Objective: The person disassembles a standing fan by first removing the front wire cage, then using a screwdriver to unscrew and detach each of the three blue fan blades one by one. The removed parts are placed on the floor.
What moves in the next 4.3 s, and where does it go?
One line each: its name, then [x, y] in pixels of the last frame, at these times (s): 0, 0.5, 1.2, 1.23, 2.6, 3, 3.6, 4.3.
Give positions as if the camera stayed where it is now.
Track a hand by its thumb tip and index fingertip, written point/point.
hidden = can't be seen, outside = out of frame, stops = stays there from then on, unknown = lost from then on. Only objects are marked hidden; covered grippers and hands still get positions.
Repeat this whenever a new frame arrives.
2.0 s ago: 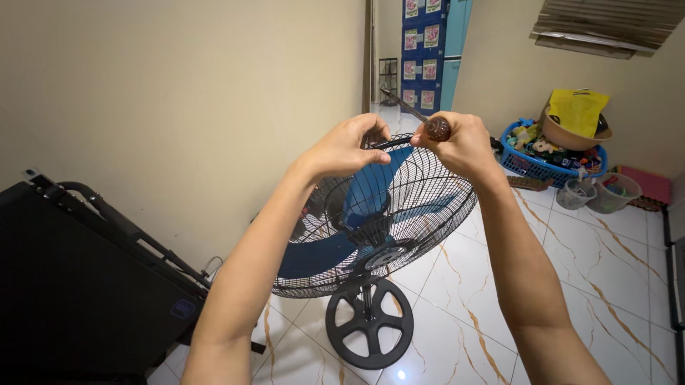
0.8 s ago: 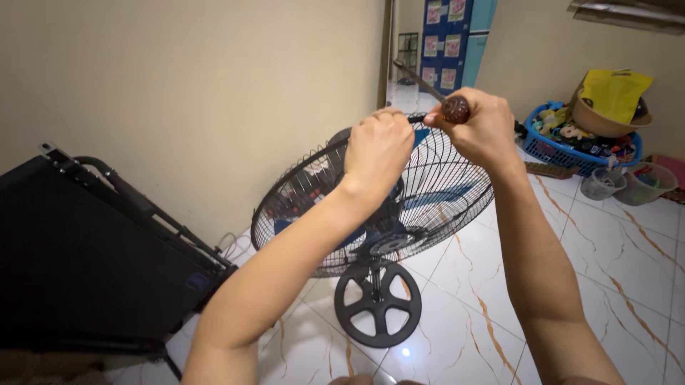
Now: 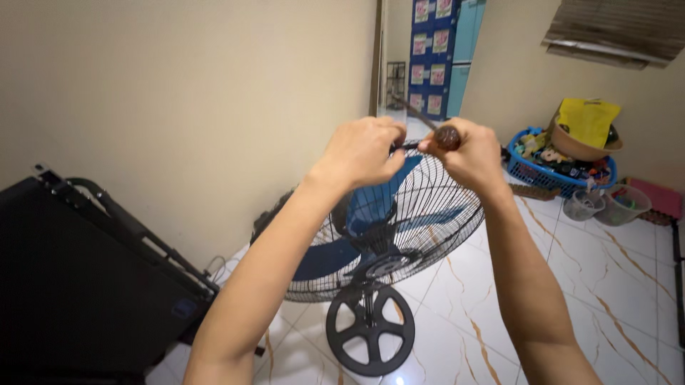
screwdriver with orange and black handle: [438, 130] [440, 136] [439, 131] [439, 131] [448, 130] [464, 133] hidden hidden
left hand: [399, 152]/[395, 144] [398, 171]/[392, 151] [404, 172]/[390, 160] [404, 172]/[390, 160] [387, 211]/[374, 190] [370, 211]/[368, 196] [362, 209]/[352, 203] [351, 200]/[345, 198]
right hand: [419, 146]/[430, 141] [422, 153]/[430, 148] [427, 160]/[429, 154] [426, 159]/[430, 155] [430, 149]/[434, 146] [436, 143]/[441, 137] outside [500, 170]/[498, 158]

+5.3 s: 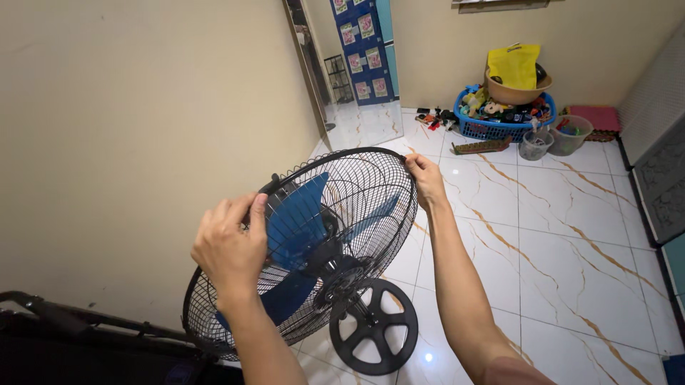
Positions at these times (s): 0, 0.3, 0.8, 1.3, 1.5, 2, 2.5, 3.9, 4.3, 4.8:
round black wire front cage: [321, 257] [320, 256] [316, 251] [312, 254] [311, 261] [311, 278] [341, 262] [344, 268] [345, 272] [360, 247]
black standing fan with blue blades: [324, 259] [322, 257] [317, 254] [318, 254] [319, 262] [319, 272] [330, 270] [343, 269] [347, 270] [350, 262]
left hand: [262, 196]/[254, 199] [255, 194]/[247, 197] [258, 193]/[249, 197] [259, 195]/[251, 200] [260, 199]/[253, 204] [272, 208]/[263, 208] [84, 347]/[101, 324] [233, 302]/[216, 291] [223, 301]/[213, 297] [176, 323]/[189, 304]
right hand: [408, 158]/[403, 162] [407, 157]/[403, 161] [403, 156]/[400, 157] [401, 157]/[401, 150] [411, 158]/[415, 141] [368, 185]/[384, 194] [403, 176]/[412, 191] [425, 177]/[435, 196] [426, 177]/[437, 199] [440, 168]/[439, 182]

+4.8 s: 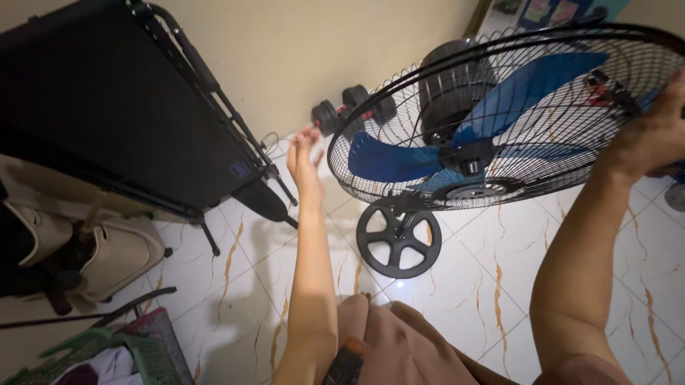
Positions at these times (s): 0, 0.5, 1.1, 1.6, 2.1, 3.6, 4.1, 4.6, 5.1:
round black wire front cage: [492, 144] [496, 152] [520, 203] [520, 250] [550, 244] [557, 259] [550, 254] [540, 270] [540, 270]
black standing fan with blue blades: [469, 157] [467, 137] stops
left hand: [299, 138]/[308, 130] [327, 165]/[356, 157] [327, 182]/[354, 183] [369, 223]/[399, 234] [423, 244]/[429, 217] [462, 204]/[468, 204] [462, 205]/[466, 205] [472, 194]/[478, 193] [429, 199]/[436, 195]
right hand: [675, 75]/[654, 96] outside/[673, 116] outside outside outside [543, 284]/[552, 295] [532, 282]/[537, 289] [560, 263]/[548, 257] [579, 197]/[564, 178]

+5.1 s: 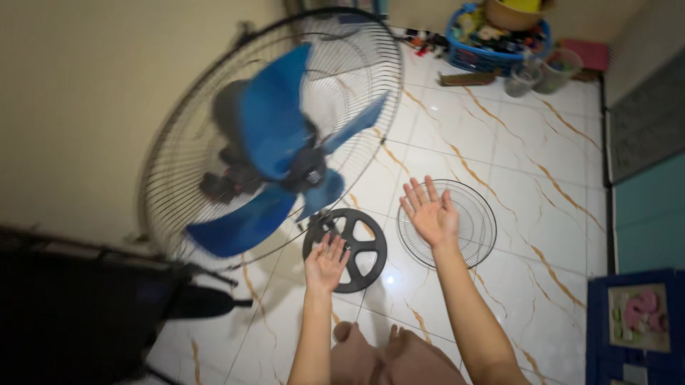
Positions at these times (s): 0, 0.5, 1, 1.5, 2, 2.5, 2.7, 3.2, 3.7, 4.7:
screwdriver with orange and black handle: hidden hidden hidden [443, 298] [462, 199] [447, 192] [443, 192] [443, 199] [440, 201] [433, 201]
black standing fan with blue blades: [304, 169] [304, 169] [304, 169] [304, 169] [363, 189] [362, 190] [358, 201] [361, 201] [362, 201] [358, 194]
left hand: [321, 246]/[328, 235] [193, 314]/[184, 303] [116, 335]/[107, 327] [226, 297]/[218, 274] [348, 197]/[316, 155] [345, 183]/[348, 152] [326, 197]/[327, 150] [303, 226]/[308, 193] [315, 205]/[331, 178] [325, 195]/[349, 183]
right hand: [447, 190]/[426, 177] [389, 218]/[377, 211] outside [463, 320]/[430, 284] [477, 227]/[494, 200] [464, 218]/[476, 192] [460, 218]/[473, 192] [461, 225]/[470, 198] [459, 225]/[469, 200] [463, 222]/[463, 205]

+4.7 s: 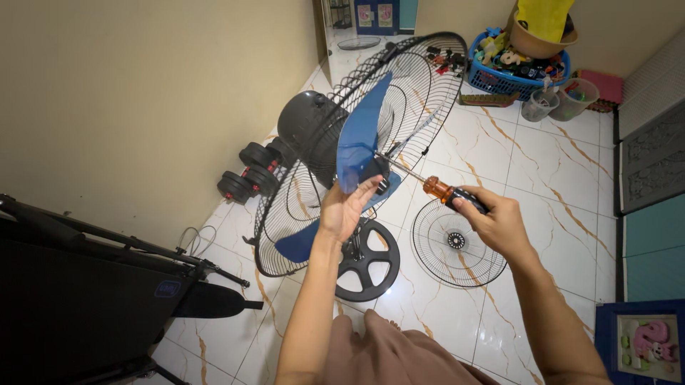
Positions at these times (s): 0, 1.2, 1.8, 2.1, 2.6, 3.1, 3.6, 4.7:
left hand: [344, 174]/[363, 167] [349, 167]/[362, 157] [350, 168]/[363, 161] [347, 171]/[362, 174] [349, 166]/[369, 172] [345, 165]/[372, 176] [347, 165]/[374, 179] [351, 169]/[368, 158]
right hand: [457, 203]/[457, 190] [443, 208]/[452, 189] [447, 207]/[445, 201] [451, 203]/[442, 210] [439, 214]/[450, 191] [442, 213]/[452, 181] [444, 208]/[449, 182] [456, 209]/[454, 182]

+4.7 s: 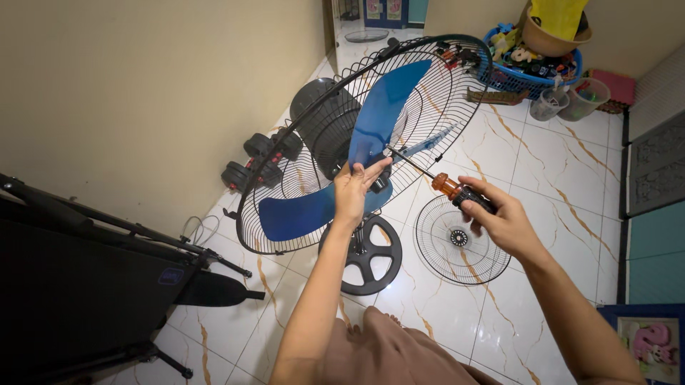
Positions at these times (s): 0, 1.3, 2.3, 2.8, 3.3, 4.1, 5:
screwdriver with orange and black handle: [440, 182] [434, 186] [429, 181] stops
left hand: [356, 164]/[373, 153] [351, 162]/[368, 158] [345, 163]/[360, 164] [349, 162]/[367, 164] [347, 163]/[363, 163] stops
right hand: [461, 207]/[460, 180] [450, 217]/[457, 183] [452, 212]/[457, 180] [448, 215]/[455, 190] [444, 218]/[456, 191] [451, 214]/[449, 187] [435, 217]/[443, 187]

